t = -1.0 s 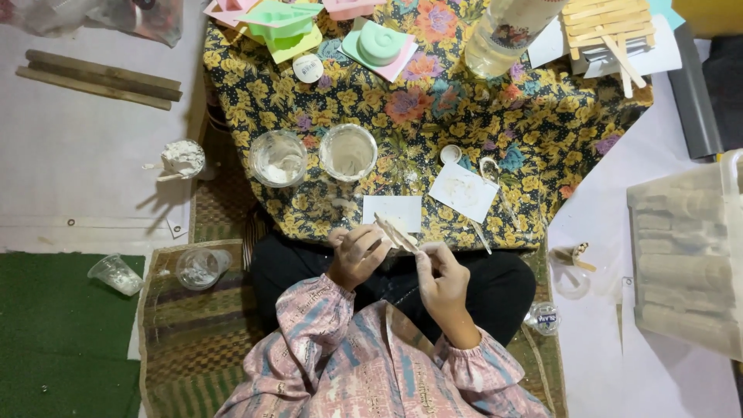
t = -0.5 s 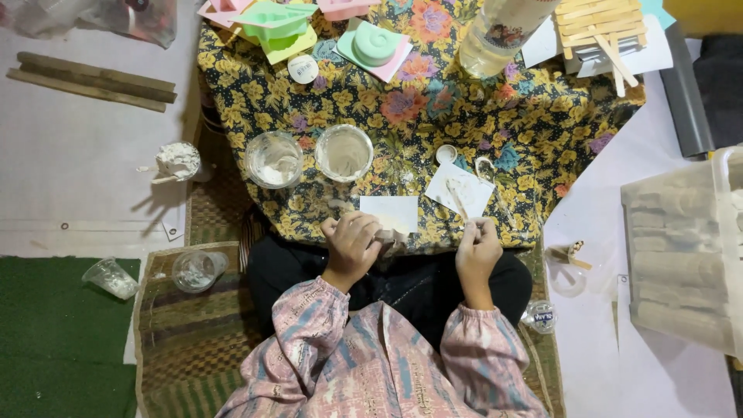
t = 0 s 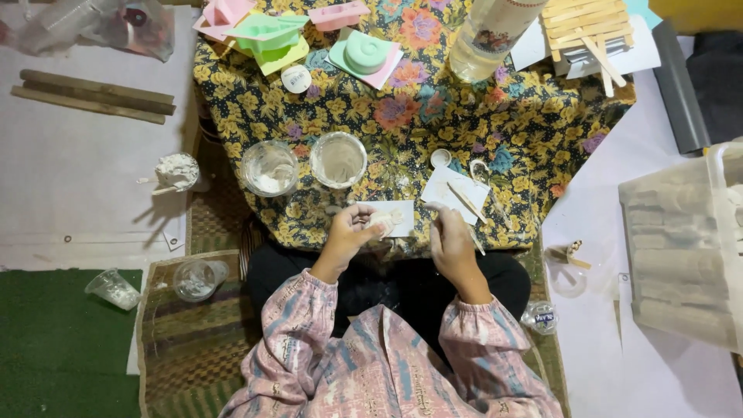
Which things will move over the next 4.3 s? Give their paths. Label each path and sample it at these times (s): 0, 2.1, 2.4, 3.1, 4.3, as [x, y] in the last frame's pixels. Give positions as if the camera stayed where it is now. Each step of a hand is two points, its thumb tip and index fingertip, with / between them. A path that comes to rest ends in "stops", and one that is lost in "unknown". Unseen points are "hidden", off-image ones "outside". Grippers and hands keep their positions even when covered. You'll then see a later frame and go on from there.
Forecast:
small white plaster cast: [384, 219] outside stops
white paper card: [392, 217] [392, 217] [392, 217] [389, 208] [473, 161]
right hand: [433, 226]/[425, 208] outside outside [413, 207]/[425, 200] [521, 202]/[520, 217]

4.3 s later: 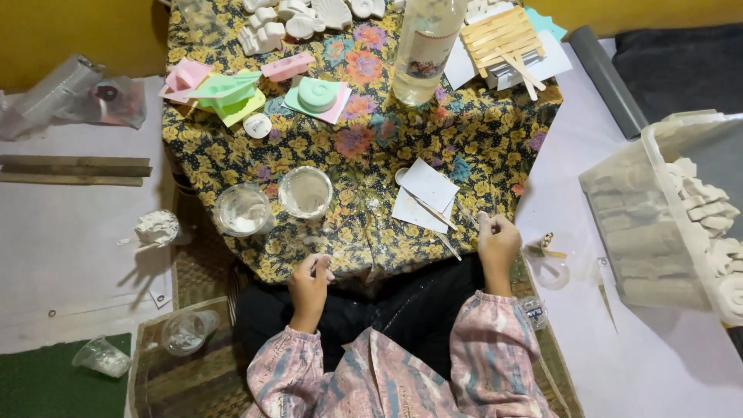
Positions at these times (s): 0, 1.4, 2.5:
clean wooden popsicle stick: hidden [584, 247] [429, 261]
left hand: [326, 258]/[331, 260] [311, 269]/[309, 258] [419, 256]/[415, 243]
right hand: [482, 216]/[484, 230] [611, 262]/[608, 256] [461, 272]/[451, 268]

